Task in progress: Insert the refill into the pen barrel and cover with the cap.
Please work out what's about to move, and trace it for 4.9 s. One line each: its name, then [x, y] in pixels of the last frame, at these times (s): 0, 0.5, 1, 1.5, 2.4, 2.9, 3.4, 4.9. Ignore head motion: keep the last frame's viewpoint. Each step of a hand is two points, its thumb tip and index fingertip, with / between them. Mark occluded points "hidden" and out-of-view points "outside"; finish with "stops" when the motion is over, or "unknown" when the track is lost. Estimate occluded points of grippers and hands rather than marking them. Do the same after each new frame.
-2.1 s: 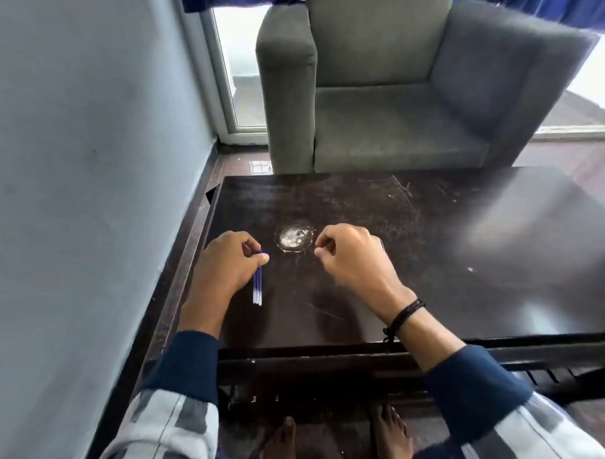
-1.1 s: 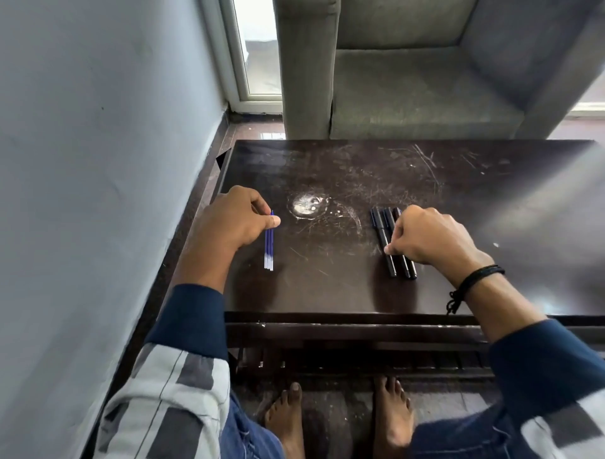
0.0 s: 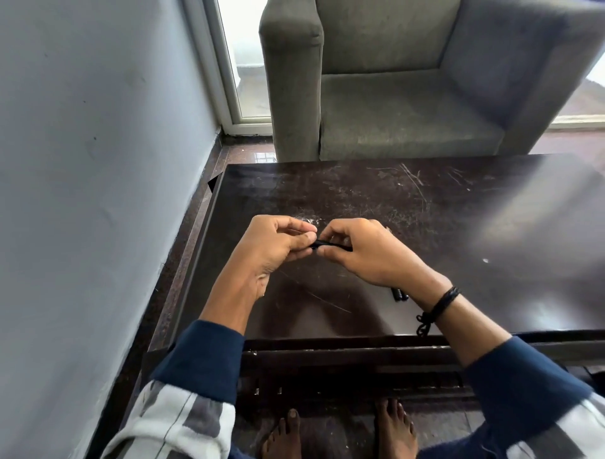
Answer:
black pen barrel: [338, 246] [328, 241] [330, 248] [353, 236] [340, 222] [335, 228] [332, 230] [331, 232]
black pen cap with blue clip: [313, 243] [303, 239] [295, 236] [286, 232] [307, 280] stops
blue and black pen tip section: hidden hidden hidden [338, 226] [369, 209] [355, 216] [349, 217] [348, 217]
left hand: [313, 242]/[314, 234] [317, 240]/[316, 237] [310, 243]/[309, 239] [299, 245]/[305, 230] [336, 216]/[336, 229] [331, 225]/[338, 240] [324, 228]/[334, 248] [329, 233]/[340, 228]
right hand: [318, 250]/[319, 246] [317, 240]/[324, 241] [309, 245]/[327, 257] [343, 240]/[350, 248] [350, 215]/[348, 214] [345, 210]/[342, 219] [339, 215]/[342, 218] [338, 212]/[341, 210]

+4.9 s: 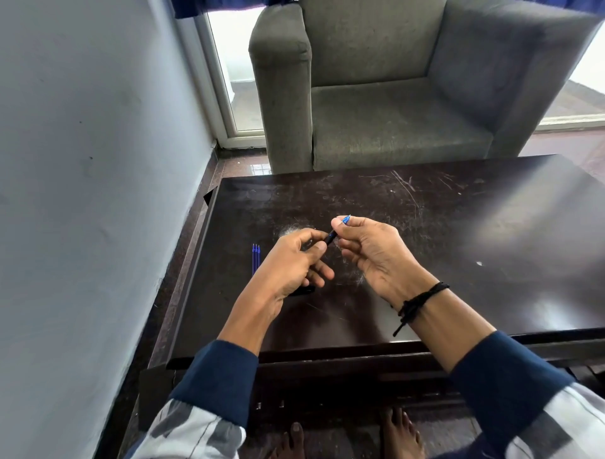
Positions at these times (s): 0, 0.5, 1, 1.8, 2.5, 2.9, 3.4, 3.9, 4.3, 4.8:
black pen barrel: [323, 242] [321, 245] [320, 243] [319, 245] [319, 245] [319, 246] [319, 247] [318, 249] [311, 246] [305, 240]
blue and black pen tip section: [340, 226] [339, 228] [336, 227] [337, 226] [335, 227] [336, 229] [340, 227] [344, 225] [376, 213] [344, 262]
blue ink refill: hidden hidden hidden hidden hidden hidden hidden [327, 243] [327, 232] [320, 223]
left hand: [322, 243]/[333, 237] [321, 244]/[331, 238] [317, 244]/[329, 239] [318, 243]/[332, 239] [316, 245]/[330, 241] [316, 245]/[329, 242] [314, 246]/[328, 245] [312, 247]/[329, 242] [302, 248]/[320, 239] [295, 241]/[314, 229]
right hand: [330, 222]/[333, 220] [331, 226]/[334, 226] [333, 221]/[333, 226] [334, 221]/[332, 223] [331, 226]/[329, 230] [329, 228]/[328, 230] [335, 226]/[328, 225] [341, 225]/[333, 223] [373, 210]/[368, 208] [343, 270]/[347, 256]

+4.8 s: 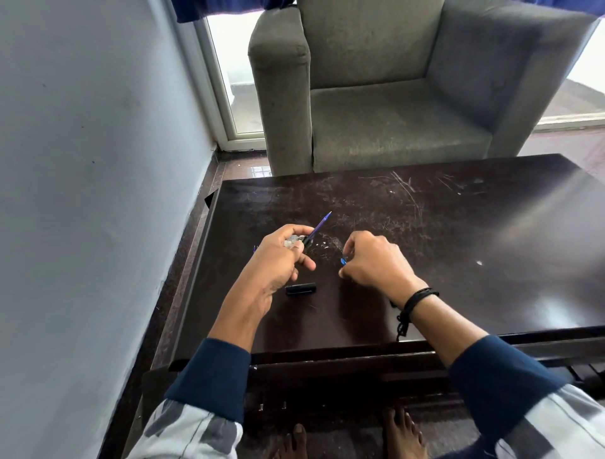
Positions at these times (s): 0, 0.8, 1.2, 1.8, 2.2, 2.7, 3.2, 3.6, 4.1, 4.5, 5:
black pen barrel: [305, 241] [312, 245] [316, 247] [289, 243] [266, 235] [245, 230] [244, 229] [246, 229] [245, 228] [246, 229] [274, 241]
blue and black pen tip section: [344, 262] [325, 283] stops
blue ink refill: [320, 224] [328, 230] [333, 233] [414, 250] [407, 276] [387, 277] stops
blue ink refill: [262, 256] [262, 256] [262, 256] [262, 256] [262, 256] [262, 256] [262, 256] [262, 256] [263, 275] [269, 276] [315, 220]
left hand: [296, 242]/[314, 230] [304, 245]/[324, 234] [307, 247]/[323, 235] [288, 251]/[294, 241] [265, 242]/[272, 230] [243, 236]/[248, 225] [242, 234]/[247, 223] [243, 233]/[248, 223] [243, 233]/[248, 223] [242, 234]/[248, 224] [273, 247]/[288, 234]
right hand: [344, 270]/[347, 257] [321, 237]/[323, 242] [327, 231]/[327, 239] [410, 233]/[414, 238] [410, 255]/[417, 252] [279, 303]/[279, 298] [271, 319]/[264, 308] [274, 315]/[259, 305] [290, 311]/[273, 309] [287, 302]/[270, 307] [302, 237]/[297, 232]

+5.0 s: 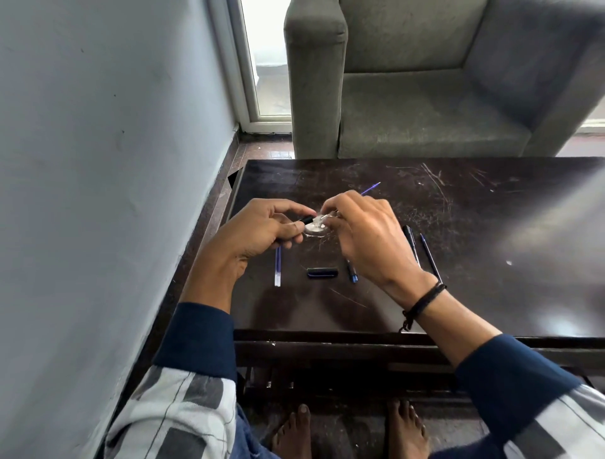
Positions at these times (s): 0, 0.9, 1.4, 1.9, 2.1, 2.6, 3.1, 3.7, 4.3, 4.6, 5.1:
black pen barrel: [303, 221] [308, 224] [308, 224] [310, 225] [314, 227] [317, 228] [307, 224] [309, 226] [313, 228] stops
blue and black pen tip section: [353, 273] [353, 273] [353, 273] [353, 273] [353, 273] [353, 273] [352, 270] [354, 219] [354, 214] [350, 216] [334, 223]
blue ink refill: [354, 200] [352, 207] [336, 214] [332, 219] [329, 223] [328, 225] [323, 219] [325, 221] [330, 223] [329, 223] hidden
left hand: [302, 227]/[318, 215] [308, 226]/[318, 223] [308, 224]/[321, 220] [312, 226]/[324, 220] [313, 228]/[325, 222] [314, 233]/[326, 224] [302, 227]/[314, 221] [304, 230]/[316, 224] [306, 231]/[318, 225] [307, 232]/[319, 226] [312, 238]/[321, 227]
right hand: [331, 220]/[327, 214] [345, 217]/[332, 199] [349, 218]/[333, 202] [345, 218]/[333, 203] [348, 220]/[332, 207] [340, 221]/[330, 208] [349, 256]/[354, 248] [360, 211]/[360, 212] [360, 209]/[360, 209] [356, 211]/[357, 210] [341, 217]/[340, 218]

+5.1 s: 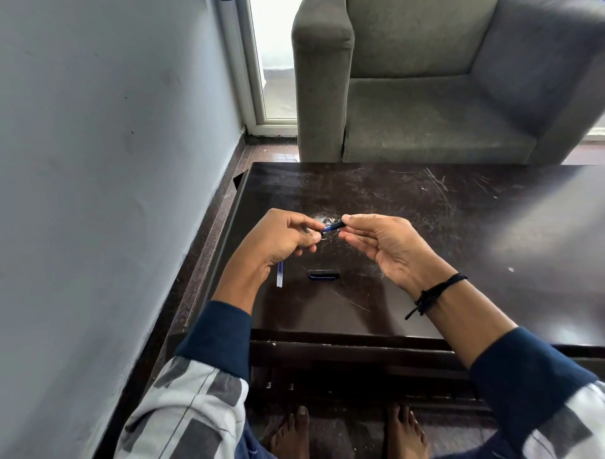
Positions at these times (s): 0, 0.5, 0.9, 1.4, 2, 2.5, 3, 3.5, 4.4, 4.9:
blue and black pen tip section: [336, 226] [334, 227] [333, 234] [332, 235] [330, 238] stops
left hand: [314, 240]/[323, 230] [316, 241]/[325, 230] [319, 245]/[324, 235] [319, 245]/[324, 237] stops
right hand: [343, 220]/[343, 221] [339, 215]/[343, 225] [335, 218]/[343, 237] [333, 231]/[337, 235] [332, 233]/[335, 238] [335, 236]/[338, 240] stops

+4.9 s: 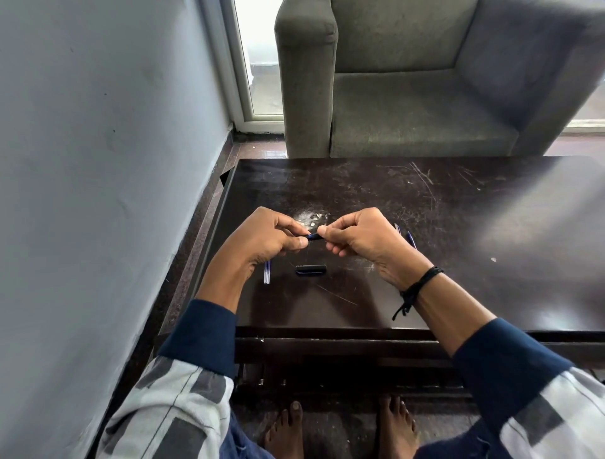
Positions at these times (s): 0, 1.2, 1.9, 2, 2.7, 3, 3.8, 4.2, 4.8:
black pen barrel: [303, 236] [304, 235] [304, 235] [303, 235] [304, 235] [304, 233] [284, 212] [278, 217] [284, 226]
black pen cap with blue clip: [311, 271] [311, 271] [311, 271] [311, 271] [311, 271] [311, 271] [311, 271] [309, 270] [339, 218]
blue and black pen tip section: [316, 236] [316, 234] [317, 234] [315, 234] [316, 234] [316, 233] [305, 207] [295, 211] [302, 221]
left hand: [303, 245]/[309, 236] [303, 245]/[309, 235] [304, 244]/[309, 235] [303, 244]/[309, 233] [303, 243]/[309, 232] [304, 242]/[310, 231] [288, 219]/[293, 208] [274, 222]/[280, 217] [281, 231]/[292, 224]
right hand: [319, 230]/[325, 240] [316, 224]/[322, 241] [317, 225]/[323, 244] [316, 221]/[321, 241] [318, 223]/[322, 241] [318, 226]/[324, 239] [319, 213]/[324, 233] [313, 275]/[304, 262] [334, 227]/[340, 218]

